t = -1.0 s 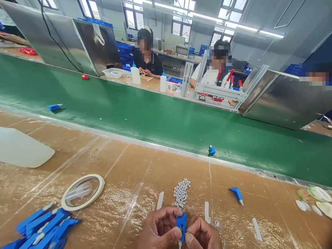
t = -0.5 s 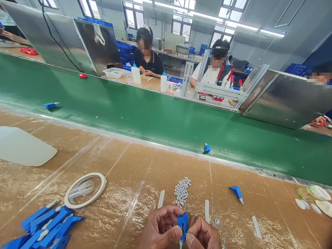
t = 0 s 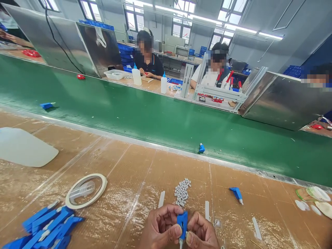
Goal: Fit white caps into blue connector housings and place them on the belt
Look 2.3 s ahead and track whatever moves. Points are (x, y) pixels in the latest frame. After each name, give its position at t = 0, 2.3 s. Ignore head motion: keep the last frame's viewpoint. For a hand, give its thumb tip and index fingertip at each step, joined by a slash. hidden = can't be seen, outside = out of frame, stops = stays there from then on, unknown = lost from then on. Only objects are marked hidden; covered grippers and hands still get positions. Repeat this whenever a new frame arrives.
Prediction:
blue connector housing with white tip: (182, 224) (202, 207)
left hand: (181, 228)/(183, 216) (206, 210)/(210, 201)

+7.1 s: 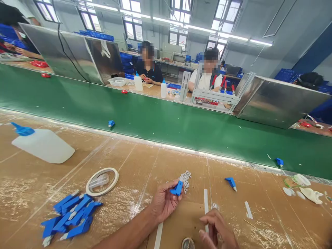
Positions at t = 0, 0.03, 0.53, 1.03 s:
blue connector housing with white tip: (177, 188) (176, 185) (174, 175) (176, 178)
left hand: (179, 181)/(178, 184) (178, 179)/(177, 182) (174, 172)/(174, 172) (176, 173)/(176, 175)

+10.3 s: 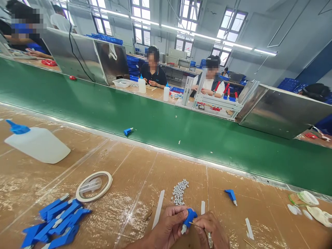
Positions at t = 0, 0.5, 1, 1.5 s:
blue connector housing with white tip: (189, 218) (187, 217) (175, 195) (173, 184)
left hand: (190, 211)/(192, 219) (188, 210)/(190, 214) (176, 190)/(178, 190) (173, 180)/(174, 180)

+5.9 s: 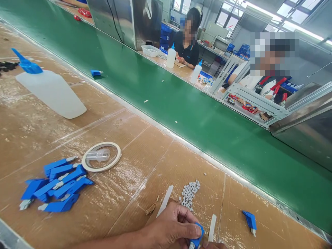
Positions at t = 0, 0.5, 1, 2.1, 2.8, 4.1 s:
blue connector housing with white tip: (197, 237) outside outside (220, 150) stops
left hand: (202, 232)/(197, 232) (200, 245)/(200, 231) outside/(194, 235) (200, 232)/(214, 202) (212, 206)/(213, 196) (213, 208)/(215, 202)

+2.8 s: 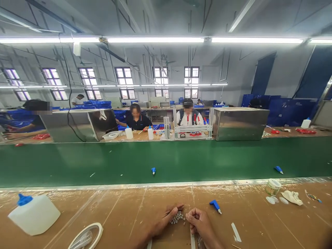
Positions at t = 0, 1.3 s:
right hand: (185, 212)/(189, 220) (190, 228)/(190, 225)

